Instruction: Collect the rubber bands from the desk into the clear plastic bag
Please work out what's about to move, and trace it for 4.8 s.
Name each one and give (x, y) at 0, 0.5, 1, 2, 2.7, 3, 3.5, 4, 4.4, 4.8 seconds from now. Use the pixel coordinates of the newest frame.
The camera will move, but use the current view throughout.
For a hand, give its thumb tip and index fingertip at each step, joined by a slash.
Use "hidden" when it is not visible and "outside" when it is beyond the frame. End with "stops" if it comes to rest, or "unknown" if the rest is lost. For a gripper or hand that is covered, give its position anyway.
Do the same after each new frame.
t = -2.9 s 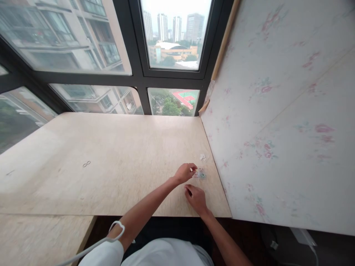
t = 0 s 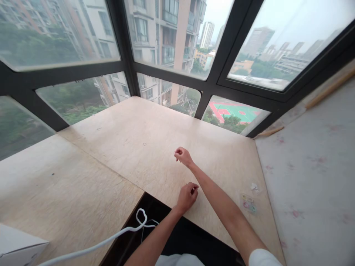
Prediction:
thin rubber band: (176, 156) (247, 200) (260, 209) hidden hidden hidden hidden hidden hidden hidden
thin dark rubber band: (145, 144) (145, 144) (145, 144) (145, 144) (148, 149) (165, 150) (234, 188) (247, 200) hidden hidden
left hand: (196, 190)/(199, 189) (197, 187)/(199, 187) (198, 187)/(199, 186) (142, 145)/(142, 144) (149, 149)/(148, 149) (165, 150)/(164, 150) (234, 187)/(232, 186) (246, 200)/(246, 199) (225, 191)/(227, 191) (224, 193)/(226, 194)
right hand: (176, 154)/(176, 155) (242, 195)/(241, 195) (253, 208)/(250, 205) (237, 213)/(229, 217) (236, 213)/(228, 216) (236, 212)/(228, 216) (238, 211)/(230, 216) (238, 211)/(230, 216) (255, 209)/(242, 210) (250, 182)/(255, 176)

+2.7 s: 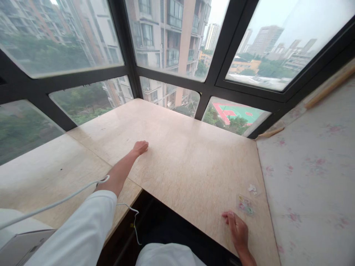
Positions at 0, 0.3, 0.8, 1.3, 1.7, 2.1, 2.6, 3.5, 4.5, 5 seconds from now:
clear plastic lid with white label: (253, 189) (253, 189) (253, 189) (253, 189) (253, 189) (253, 189) (257, 189) (245, 200) (248, 202) (248, 202)
thin dark rubber band: (147, 149) (163, 150) (229, 188) (243, 200) hidden hidden hidden hidden hidden hidden
left hand: (148, 148)/(147, 148) (163, 149)/(162, 150) (229, 187)/(228, 186) (242, 201)/(242, 199) (220, 191)/(222, 191) (219, 193)/(221, 193) (219, 192)/(221, 193) (219, 192)/(221, 193) (240, 208)/(243, 190) (241, 207)/(246, 195)
right hand: (230, 213)/(223, 216) (230, 212)/(223, 216) (231, 211)/(224, 216) (232, 211)/(225, 216) (249, 209)/(236, 210) (247, 183)/(253, 177) (249, 190)/(254, 177) (242, 206)/(239, 191) (249, 212)/(256, 196) (252, 211)/(256, 197)

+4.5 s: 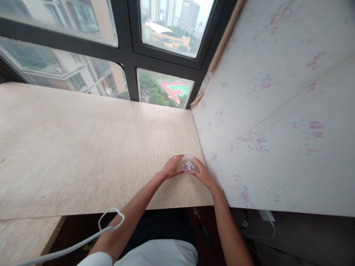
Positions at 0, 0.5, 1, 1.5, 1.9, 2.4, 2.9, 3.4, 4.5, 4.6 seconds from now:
left hand: (184, 172)/(184, 156) (185, 171)/(187, 159) (185, 171)/(187, 159) (185, 172)/(186, 159) (185, 174)/(185, 159) (169, 174)/(171, 168) (140, 187)/(143, 185) stops
right hand: (191, 172)/(193, 157) (192, 169)/(194, 157) (192, 169)/(193, 157) (193, 170)/(191, 157) (193, 170)/(192, 157) (171, 191)/(168, 184) (151, 186)/(153, 195) stops

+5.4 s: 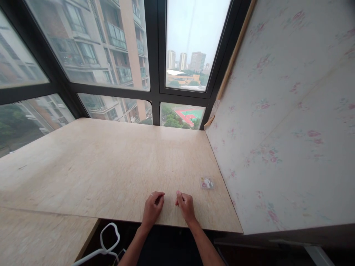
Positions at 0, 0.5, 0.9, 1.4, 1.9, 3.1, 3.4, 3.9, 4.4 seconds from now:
small clear plastic box: (207, 183) (207, 183) (207, 183) (207, 183) (207, 183) (207, 183) (207, 183) (184, 180) (158, 190)
clear plastic lid with white label: (207, 183) (207, 183) (207, 183) (207, 183) (207, 183) (207, 183) (208, 182) (185, 178) (158, 188)
bunch of colorful rubber bands: (207, 185) (207, 185) (207, 185) (207, 185) (207, 185) (207, 185) (207, 184) (184, 181) (158, 191)
left hand: (162, 196)/(165, 195) (162, 194)/(164, 193) (162, 194)/(164, 193) (163, 195)/(165, 194) (164, 198)/(165, 196) (164, 197)/(165, 196) (165, 198)/(165, 196) (164, 197)/(164, 192) (157, 195)/(153, 182)
right hand: (178, 191)/(176, 205) (177, 191)/(176, 205) (178, 191)/(176, 204) (177, 193)/(174, 206) (178, 197)/(175, 208) (204, 194)/(201, 193) (207, 188)/(207, 170) (185, 187)/(186, 169) (160, 196)/(154, 188)

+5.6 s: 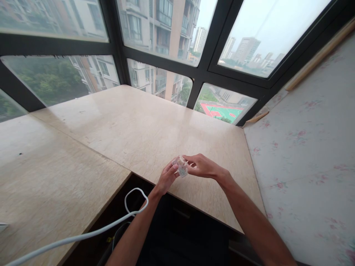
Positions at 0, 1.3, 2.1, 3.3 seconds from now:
small clear plastic box: (181, 168) (135, 124) (215, 162) (240, 182)
clear plastic lid with white label: (183, 163) (227, 182) (258, 180) (255, 169)
bunch of colorful rubber bands: (182, 171) (147, 134) stops
left hand: (176, 165)/(180, 157) (140, 121)/(135, 124) (218, 167)/(214, 155) (237, 190)/(239, 174)
right hand: (187, 167)/(183, 167) (231, 183)/(223, 178) (263, 182)/(255, 177) (267, 180)/(269, 178)

